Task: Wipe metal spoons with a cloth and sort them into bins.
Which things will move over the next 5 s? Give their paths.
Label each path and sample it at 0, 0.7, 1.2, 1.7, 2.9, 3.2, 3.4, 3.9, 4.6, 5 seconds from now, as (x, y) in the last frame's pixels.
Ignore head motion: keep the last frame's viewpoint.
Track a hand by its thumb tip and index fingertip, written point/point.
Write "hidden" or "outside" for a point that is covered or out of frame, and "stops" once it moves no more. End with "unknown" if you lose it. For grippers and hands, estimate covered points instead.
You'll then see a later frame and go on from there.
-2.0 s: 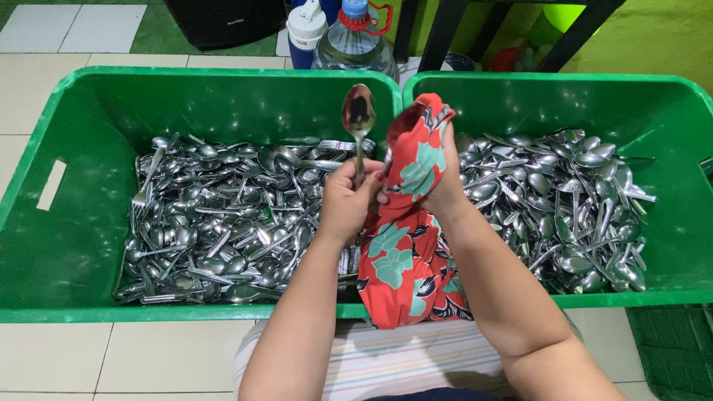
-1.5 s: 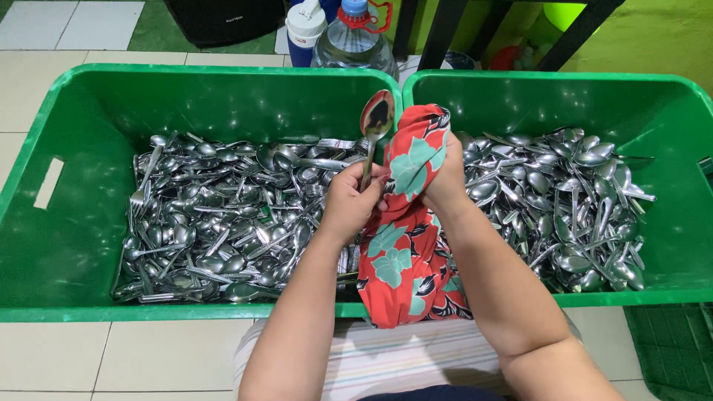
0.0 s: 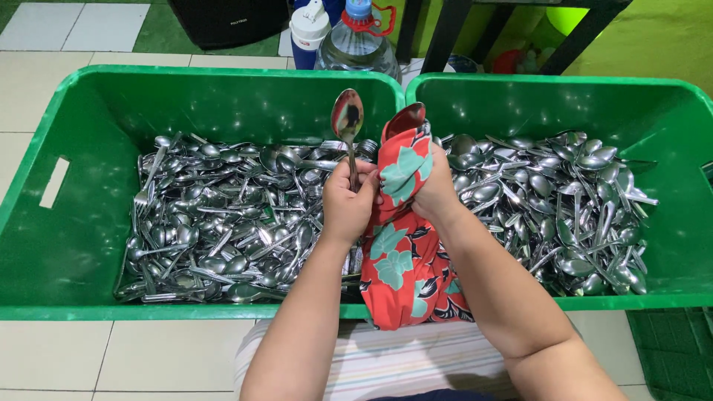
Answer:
metal spoon: (394, 145) (429, 137) (430, 135) (426, 125) (488, 79) hidden hidden hidden hidden hidden
metal spoon: (350, 147) (352, 145) (342, 143) (335, 143) (340, 142) (352, 142) (365, 146) (377, 158) (394, 175) (397, 166)
left hand: (377, 172)/(376, 171) (376, 172)/(373, 172) (378, 169)/(365, 168) (377, 166)/(360, 167) (360, 160)/(365, 164) (349, 161)/(373, 164) (361, 164)/(382, 174) (384, 189)/(397, 201) (380, 185)/(387, 192) (380, 180)/(384, 188)
right hand: (398, 149)/(396, 152) (435, 119)/(432, 126) (433, 119)/(433, 129) (422, 132)/(419, 144) (443, 124)/(429, 132) (466, 121)/(442, 139) (452, 127)/(433, 140) (405, 143)/(407, 137) (419, 131)/(420, 134) (438, 136)/(435, 150)

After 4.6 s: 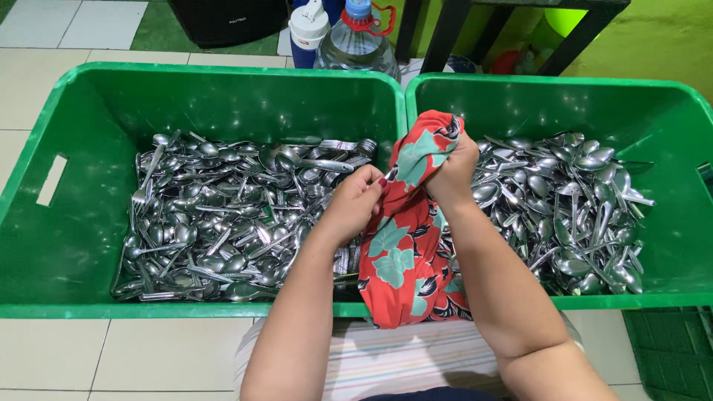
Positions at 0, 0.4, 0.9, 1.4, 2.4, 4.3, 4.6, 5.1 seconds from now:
metal spoon: (394, 174) (398, 165) (402, 154) (406, 142) (429, 136) hidden hidden hidden
left hand: (381, 184)/(387, 191) (380, 179)/(384, 187) (378, 174)/(381, 184) (375, 172)/(384, 179) (381, 171)/(380, 173) (324, 192)/(360, 123) (344, 167)/(383, 136) (368, 158)/(396, 144)
right hand: (419, 130)/(421, 133) (439, 135)/(436, 149) (407, 142)/(403, 156) (412, 138)/(412, 143) (446, 115)/(445, 132) (389, 164)/(370, 135) (407, 151)/(379, 141) (385, 149)/(385, 144)

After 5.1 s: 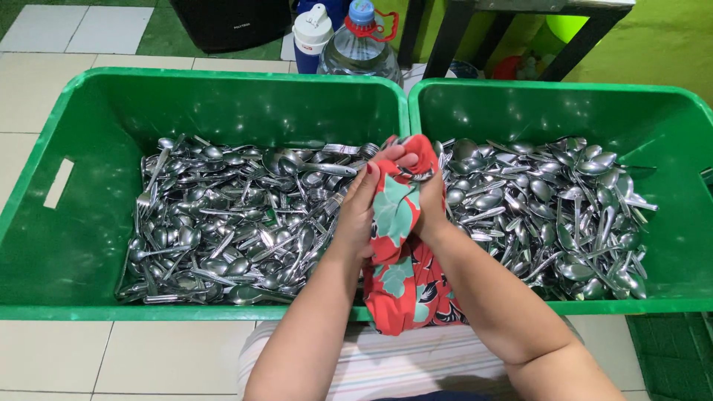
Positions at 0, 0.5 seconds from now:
right hand: (388, 153)/(388, 148) (385, 161)/(390, 167)

